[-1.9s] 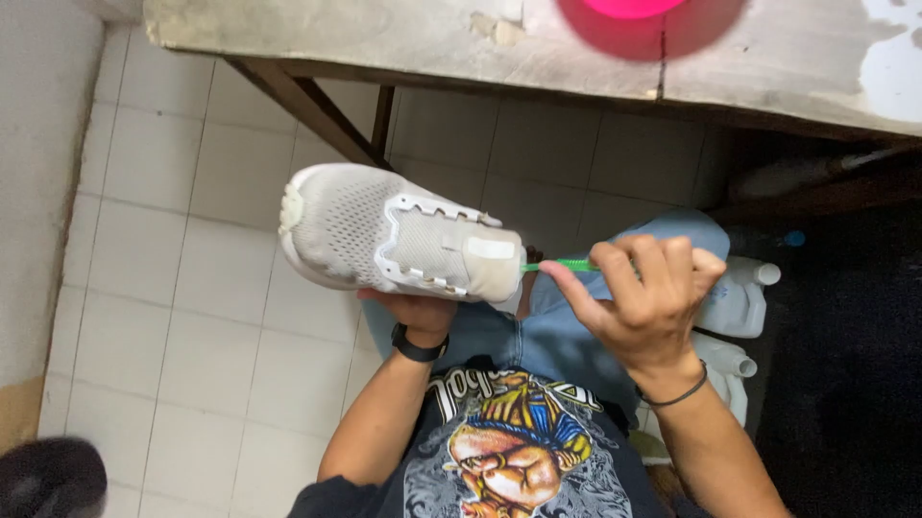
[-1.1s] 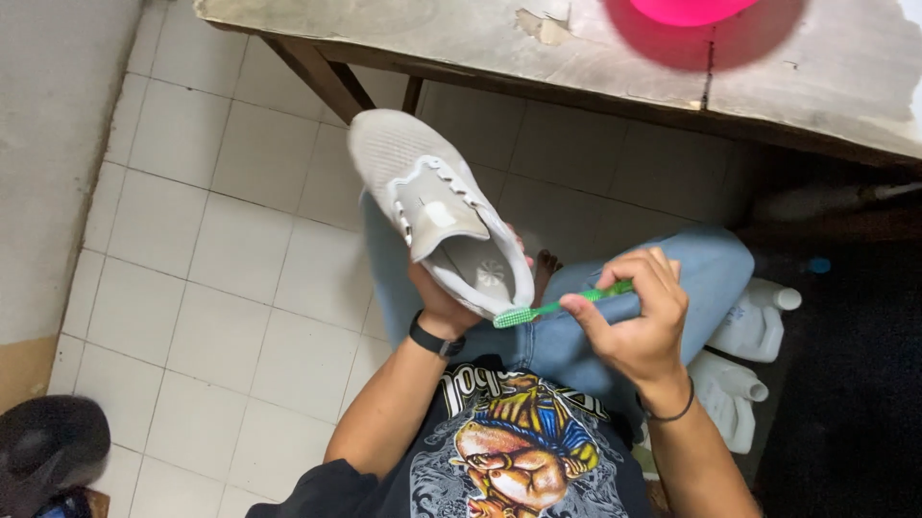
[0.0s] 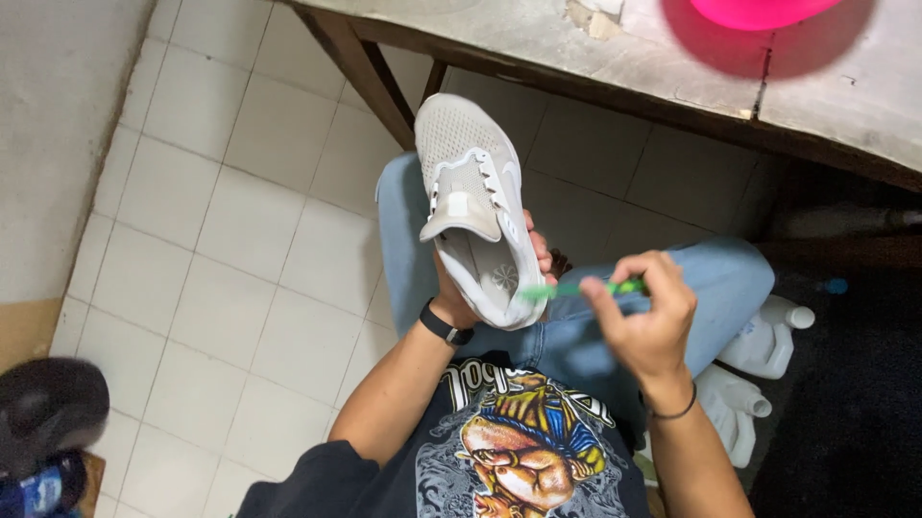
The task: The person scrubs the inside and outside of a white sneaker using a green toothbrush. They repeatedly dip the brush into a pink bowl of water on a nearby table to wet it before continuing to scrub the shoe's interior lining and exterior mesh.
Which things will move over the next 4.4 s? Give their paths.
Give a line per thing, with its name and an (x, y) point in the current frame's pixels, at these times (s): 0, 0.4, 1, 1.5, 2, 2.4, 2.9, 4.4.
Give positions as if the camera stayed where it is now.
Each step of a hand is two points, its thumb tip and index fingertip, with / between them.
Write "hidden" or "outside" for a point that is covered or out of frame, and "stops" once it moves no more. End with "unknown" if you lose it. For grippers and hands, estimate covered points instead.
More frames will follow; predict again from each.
white sneaker: (475, 211) (475, 207) (456, 197) (449, 217) (496, 224) (475, 211) stops
green toothbrush: (582, 289) (579, 294) (600, 280) (603, 288) (606, 287) (598, 274) hidden hidden
left hand: (436, 230)/(527, 219) (465, 228)/(540, 223) (390, 202)/(453, 160) (393, 247)/(430, 190) (434, 251)/(462, 207) (435, 234)/(455, 186) (441, 226)/(453, 180) (437, 215)/(467, 171)
right hand: (576, 283)/(614, 287) (577, 283)/(616, 284) (598, 276)/(642, 278) (588, 283)/(634, 290) (589, 279)/(616, 283) (601, 265)/(608, 269) (612, 267)/(605, 273) (604, 251)/(602, 267)

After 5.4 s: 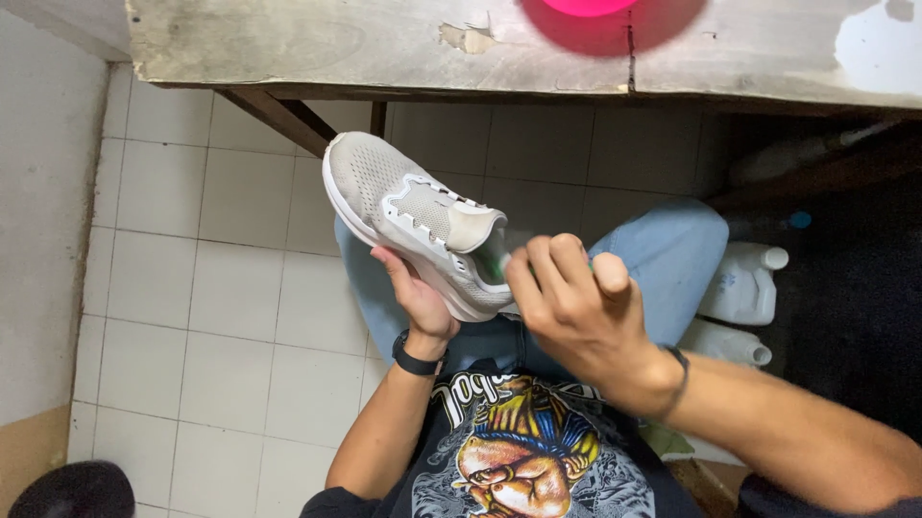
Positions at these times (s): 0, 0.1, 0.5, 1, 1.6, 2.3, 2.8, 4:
green toothbrush: (513, 263) (518, 278) (527, 264) (541, 257) (532, 263) (553, 290) (560, 307) (560, 293)
left hand: (369, 249)/(390, 201) (374, 251)/(394, 203) (374, 255)/(389, 208) (379, 259)/(392, 210) (359, 261)/(380, 209) (361, 243)/(419, 207) (364, 254)/(402, 209) (351, 262)/(385, 214)
right hand: (536, 259)/(532, 267) (548, 261)/(542, 271) (536, 257)/(536, 262) (540, 249)/(542, 253) (520, 258)/(558, 274) (551, 288)/(577, 281) (556, 302)/(581, 292) (562, 285)/(586, 283)

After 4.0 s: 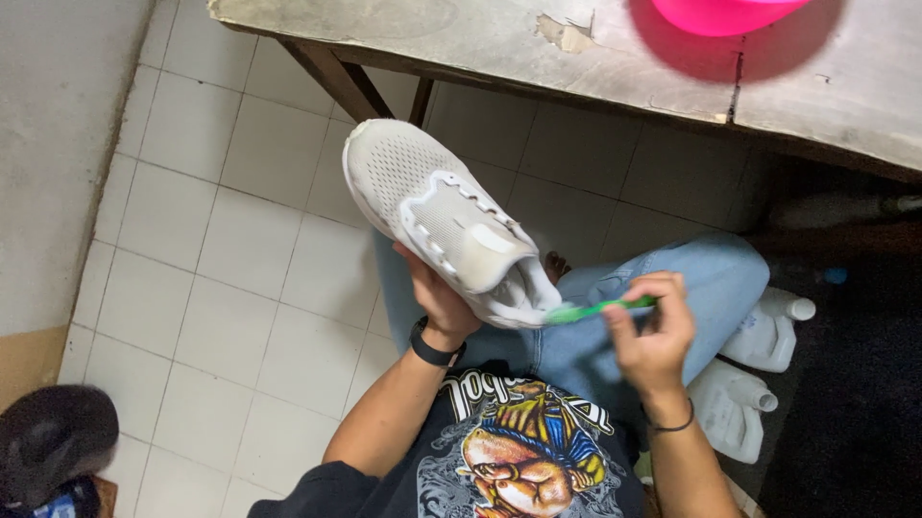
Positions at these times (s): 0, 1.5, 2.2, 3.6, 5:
white sneaker: (447, 226) (482, 241) (408, 212) (517, 319) (535, 320)
green toothbrush: (601, 308) (561, 322) (655, 265) outside (602, 259)
left hand: (396, 242)/(437, 199) (451, 247)/(515, 245) (359, 250)/(398, 184) (474, 205)/(528, 182) (472, 259)/(494, 203)
right hand: (606, 301)/(629, 302) (559, 318)/(591, 312) (665, 259)/(689, 270) outside (585, 260)/(621, 274)

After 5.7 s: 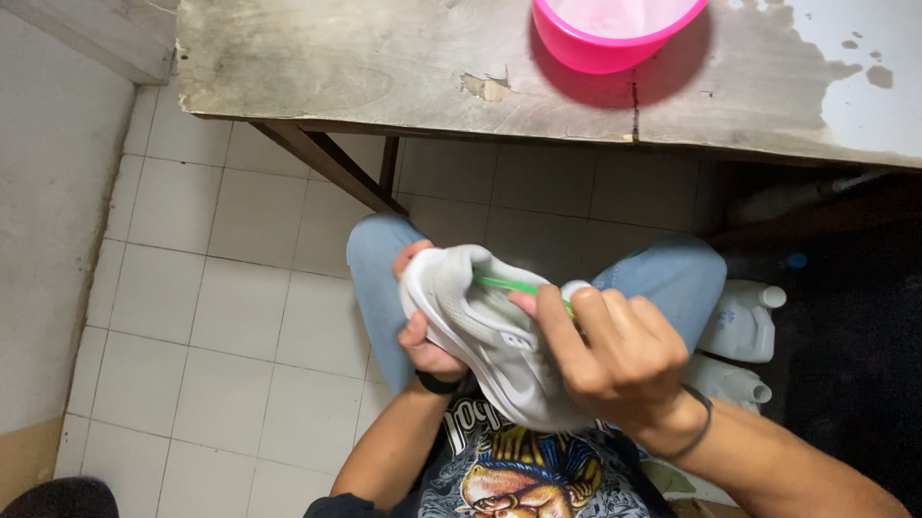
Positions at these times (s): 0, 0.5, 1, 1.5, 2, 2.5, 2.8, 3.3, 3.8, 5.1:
white sneaker: (493, 338) (494, 338) (480, 340) (489, 346) (471, 344) (461, 336) (464, 337) (471, 342) (496, 353) (469, 320)
green toothbrush: (530, 289) (533, 287) (533, 303) (530, 304) (530, 309) (541, 322) (540, 324) (527, 311) (535, 297) (552, 302)
left hand: (420, 318)/(423, 250) (420, 330)/(410, 262) (401, 327)/(396, 261) (400, 332)/(390, 264) (395, 341)/(379, 271) (406, 351)/(393, 279) (383, 350)/(369, 276) (388, 343)/(375, 271) (426, 337)/(423, 264) (407, 308)/(404, 241)
right hand: (514, 301)/(550, 292) (525, 296)/(573, 307) (525, 310)/(573, 315) (513, 311)/(558, 311) (530, 318)/(585, 327) (530, 329)/(582, 341) (531, 329)/(577, 332) (520, 320)/(567, 325) (514, 301)/(565, 317) (536, 297)/(596, 317)

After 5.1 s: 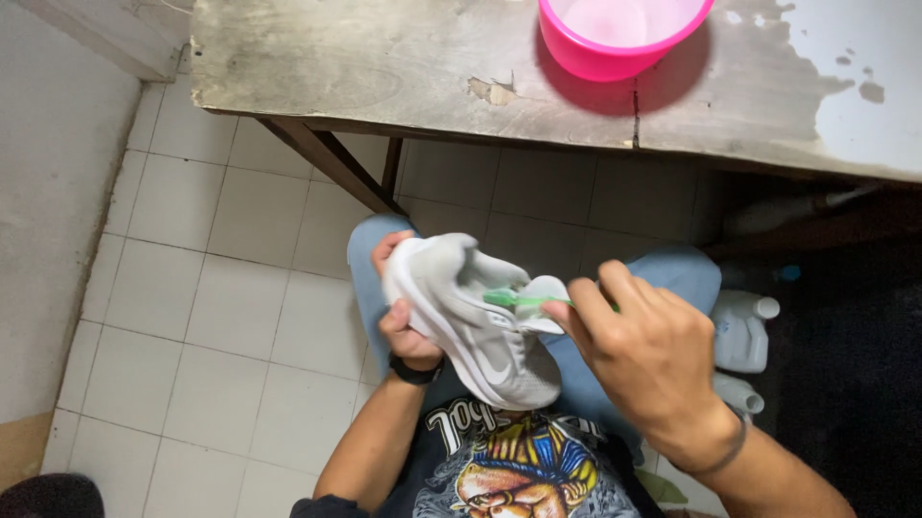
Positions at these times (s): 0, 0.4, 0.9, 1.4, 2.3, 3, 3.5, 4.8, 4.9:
white sneaker: (468, 319) (467, 326) (456, 268) (464, 275) (484, 313) (476, 307) (477, 305) (491, 314) (486, 312)
green toothbrush: (550, 302) (546, 287) (730, 71) outside (585, 266) (570, 294) (566, 296) (542, 299) (568, 273)
left hand: (409, 306)/(407, 241) (405, 312)/(404, 241) (393, 234)/(417, 203) (394, 225)/(439, 201) (427, 242)/(483, 232) (416, 246)/(485, 233) (419, 248)/(477, 246) (448, 253)/(488, 237) (439, 253)/(491, 240)
right hand: (534, 297)/(592, 317) (537, 290)/(592, 294) (744, 51)/(822, 69) outside (574, 266)/(626, 252) (553, 291)/(606, 285) (545, 295)/(597, 301) (542, 292)/(587, 304) (550, 272)/(602, 281)

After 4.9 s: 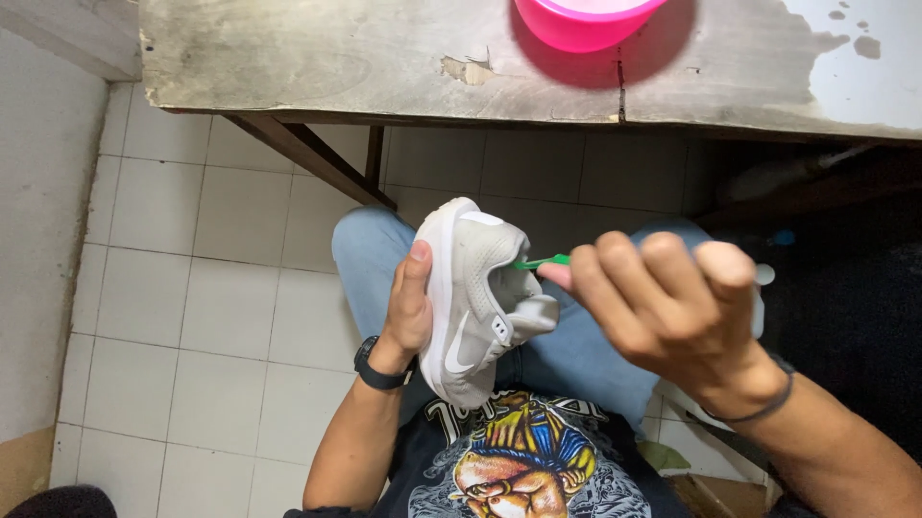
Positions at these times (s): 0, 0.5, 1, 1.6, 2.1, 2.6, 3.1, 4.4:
white sneaker: (475, 302) (475, 307) (469, 302) (455, 297) (458, 302) (459, 299) (466, 297) (452, 308)
green toothbrush: (556, 260) (554, 260) (557, 267) (577, 280) (580, 280) (592, 275) (592, 271) (556, 283)
left hand: (421, 244)/(477, 226) (420, 243)/(472, 234) (409, 242)/(464, 225) (375, 256)/(436, 224) (372, 264)/(431, 215) (382, 249)/(448, 222) (392, 241)/(454, 221) (429, 218)/(500, 228)
right hand: (537, 260)/(593, 267) (530, 262)/(586, 263) (536, 269)/(599, 276) (558, 283)/(618, 271) (563, 282)/(625, 270) (578, 271)/(640, 267) (578, 269)/(646, 262) (550, 282)/(594, 272)

